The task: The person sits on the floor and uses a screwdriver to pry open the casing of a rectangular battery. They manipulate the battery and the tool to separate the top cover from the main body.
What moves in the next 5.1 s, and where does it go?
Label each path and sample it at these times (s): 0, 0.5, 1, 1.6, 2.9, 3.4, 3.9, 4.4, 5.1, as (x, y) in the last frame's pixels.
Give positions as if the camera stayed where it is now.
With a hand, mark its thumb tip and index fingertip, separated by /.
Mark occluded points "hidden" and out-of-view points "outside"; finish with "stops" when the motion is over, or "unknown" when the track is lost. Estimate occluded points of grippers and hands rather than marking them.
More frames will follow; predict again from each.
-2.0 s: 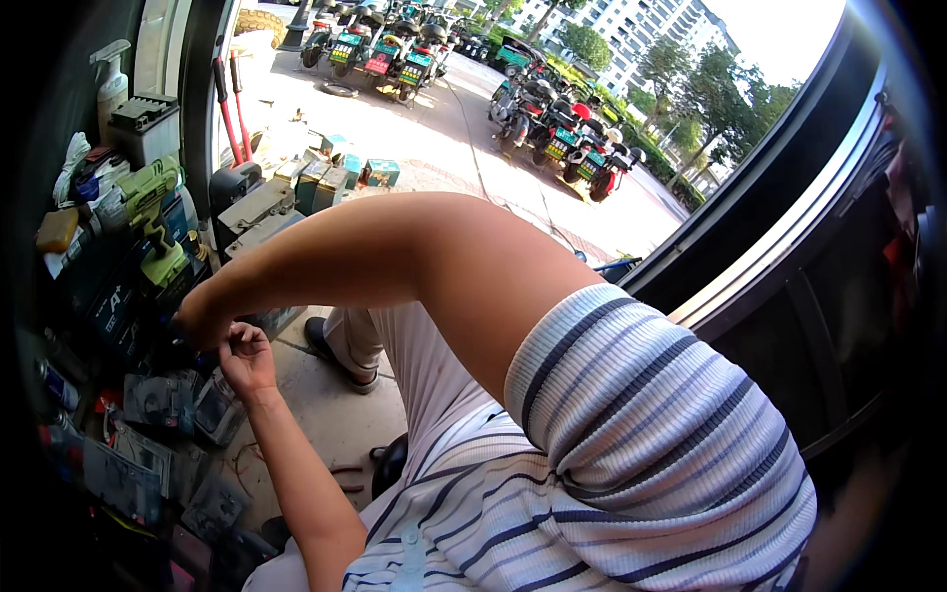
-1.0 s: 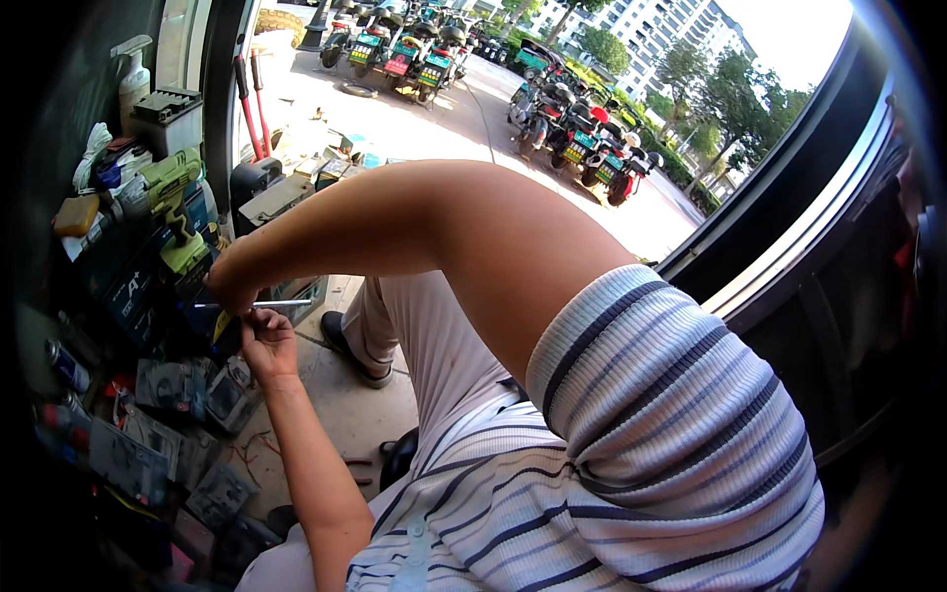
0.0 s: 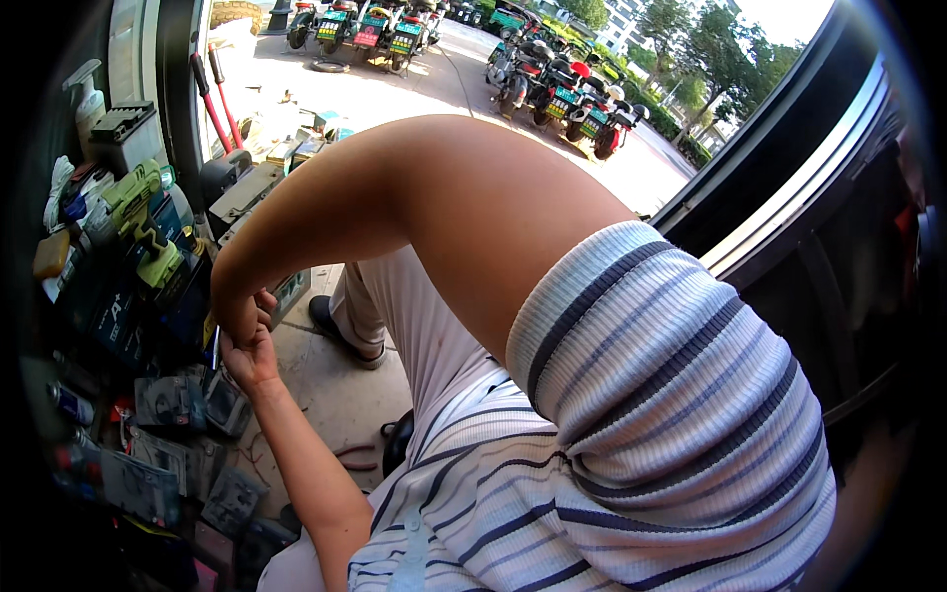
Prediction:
metal T-handle socket wrench: (218, 348) (241, 327) (235, 312) (248, 296) (242, 315) (232, 303) stops
left hand: (224, 315)/(232, 298) (222, 327)/(219, 319) (226, 332)/(231, 326) (233, 328)/(238, 323) (230, 314)/(237, 307) (222, 320)/(225, 306) stops
right hand: (237, 330)/(246, 320) (206, 314)/(218, 307) (287, 286)/(281, 280) (269, 292)/(263, 284) (233, 301)/(247, 319) (224, 304)/(235, 314) (231, 301)/(242, 302) (235, 309)/(241, 309) (233, 309)/(245, 307)

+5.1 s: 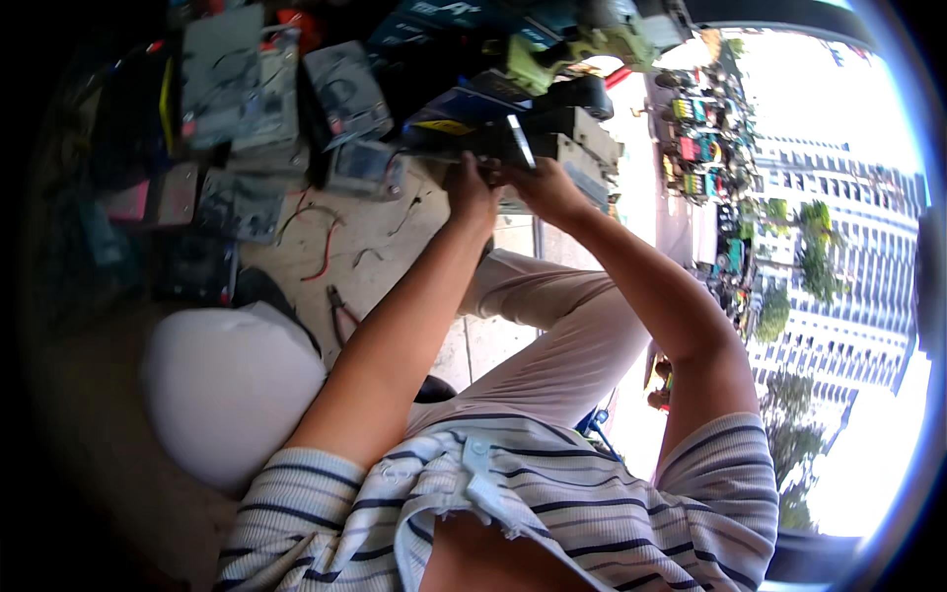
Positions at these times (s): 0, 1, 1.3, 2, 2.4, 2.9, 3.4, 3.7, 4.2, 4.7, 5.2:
metal T-handle socket wrench: (497, 164) (425, 107) (439, 113) (460, 169) (460, 156) (457, 127) (468, 128) (472, 123) (473, 125) (476, 130) (480, 133)
left hand: (461, 150)/(480, 154) (378, 160)/(362, 164) (392, 189)/(349, 164) (395, 181)/(363, 164) (433, 129)/(447, 144) (425, 113)/(442, 126) (444, 114)/(456, 130) (443, 114)/(448, 131) (452, 114)/(457, 128) (461, 120)/(464, 135) (470, 121)/(471, 134)
right hand: (499, 170)/(500, 179) (450, 113)/(454, 105) (461, 124)/(467, 116) (487, 169)/(476, 161) (473, 150)/(475, 143) (501, 81)/(511, 47) (467, 165)/(430, 152) (540, 157)/(515, 143) (532, 197)/(503, 185) (516, 211)/(486, 202) (503, 206)/(473, 192)

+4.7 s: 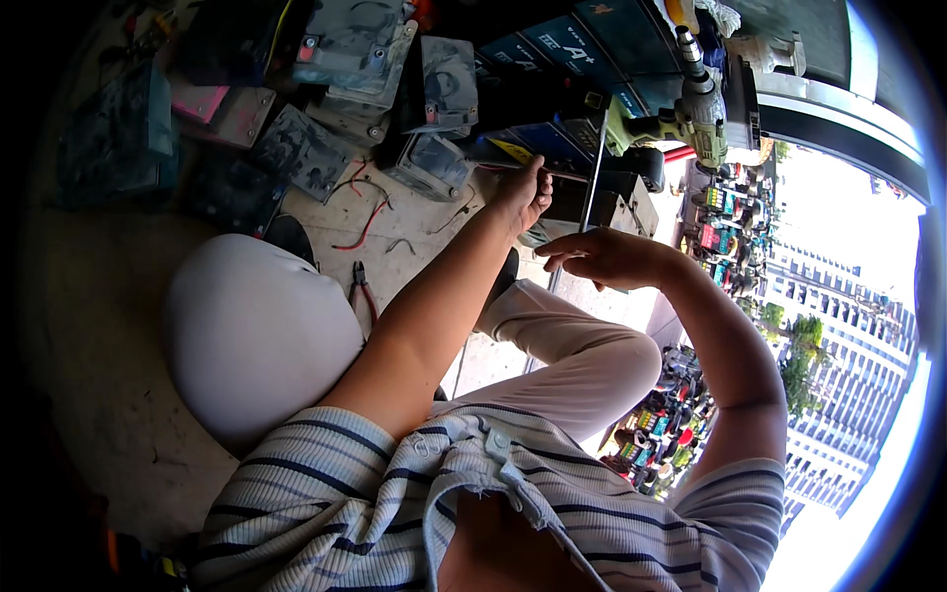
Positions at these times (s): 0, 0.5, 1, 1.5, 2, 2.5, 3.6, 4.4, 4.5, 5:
metal T-handle socket wrench: (559, 175) (562, 179) (560, 184) (560, 187) (563, 192) (567, 203) (469, 290) (449, 322) (446, 322) (434, 330)
left hand: (544, 159)/(541, 173) (549, 162)/(547, 175) (544, 160)/(544, 175) (551, 168)/(549, 183) (551, 172)/(548, 185) (553, 182)/(552, 199) (480, 273)/(471, 295) (467, 350)/(458, 316) (460, 352)/(453, 315) (441, 358)/(440, 320)
right hand: (576, 259)/(549, 241) (568, 251)/(543, 229) (573, 229)/(551, 203) (594, 207)/(574, 174) (608, 201)/(596, 157) (630, 229)/(641, 185) (454, 319)/(444, 299) (461, 346)/(451, 337) (458, 349)/(449, 340) (456, 355)/(450, 346)

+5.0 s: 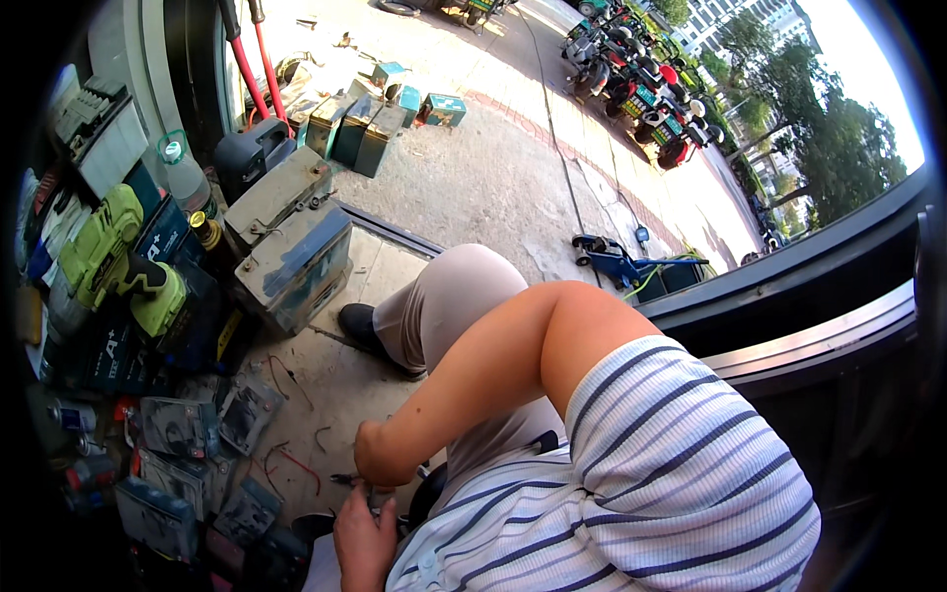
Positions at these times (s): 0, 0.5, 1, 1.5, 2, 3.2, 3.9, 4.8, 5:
left hand: (392, 505)/(363, 486) (398, 507)/(357, 480) (393, 512)/(345, 482) (391, 513)/(324, 469) (398, 503)/(339, 472) (398, 512)/(347, 480) (398, 505)/(356, 483) (384, 500)/(365, 496) (390, 497)/(366, 493)
right hand: (404, 471)/(398, 467) (405, 472)/(399, 473) (406, 468)/(385, 472) (401, 470)/(382, 467) (395, 483)/(382, 472) (403, 494)/(386, 476) (396, 493)/(377, 473) (399, 468)/(382, 455) (393, 474)/(381, 455)

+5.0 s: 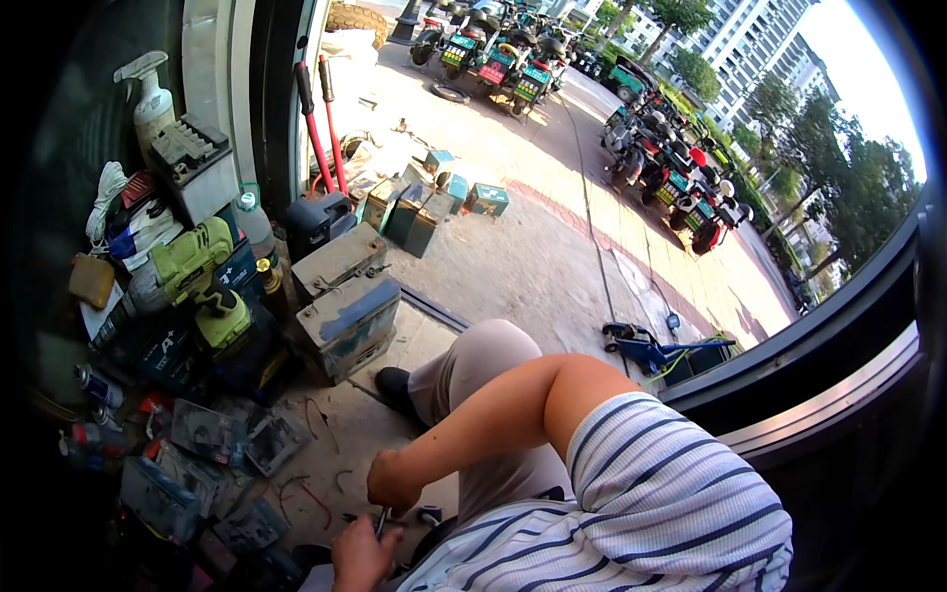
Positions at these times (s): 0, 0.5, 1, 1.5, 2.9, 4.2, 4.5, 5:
right hand: (404, 515)/(396, 497) (404, 518)/(394, 494) (408, 501)/(391, 480) (408, 495)/(390, 482) (399, 487)/(381, 480) stops

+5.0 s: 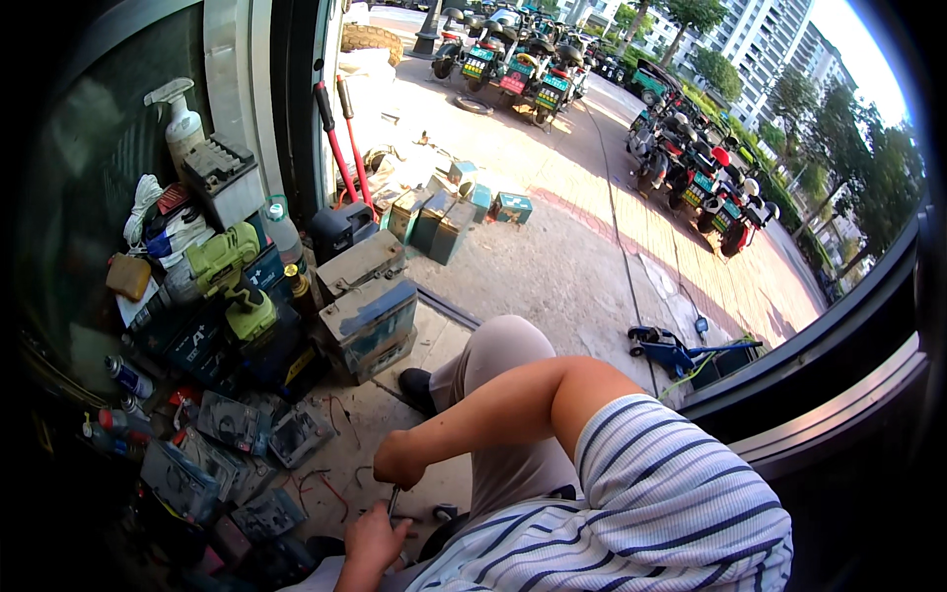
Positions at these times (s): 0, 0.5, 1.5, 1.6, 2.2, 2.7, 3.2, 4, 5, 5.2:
metal T-handle socket wrench: (392, 499) (392, 498) (395, 498) (394, 497) (396, 497) (398, 502) (398, 501) (406, 506) (416, 492) (416, 491)
left hand: (409, 525)/(383, 515) (409, 525)/(382, 514) (412, 523)/(385, 516) (413, 525)/(386, 517) (414, 524)/(387, 516) (414, 524)/(387, 519) (413, 523)/(388, 520) (416, 523)/(394, 519) (416, 511)/(407, 509) (415, 510)/(406, 509)
right hand: (409, 485)/(400, 476) (411, 486)/(401, 477) (415, 487)/(405, 479) (411, 488)/(401, 480) (414, 489)/(401, 479) (418, 488)/(406, 479) (418, 489)/(408, 480) (427, 494)/(417, 484) (432, 485)/(434, 472) (431, 486)/(433, 469)

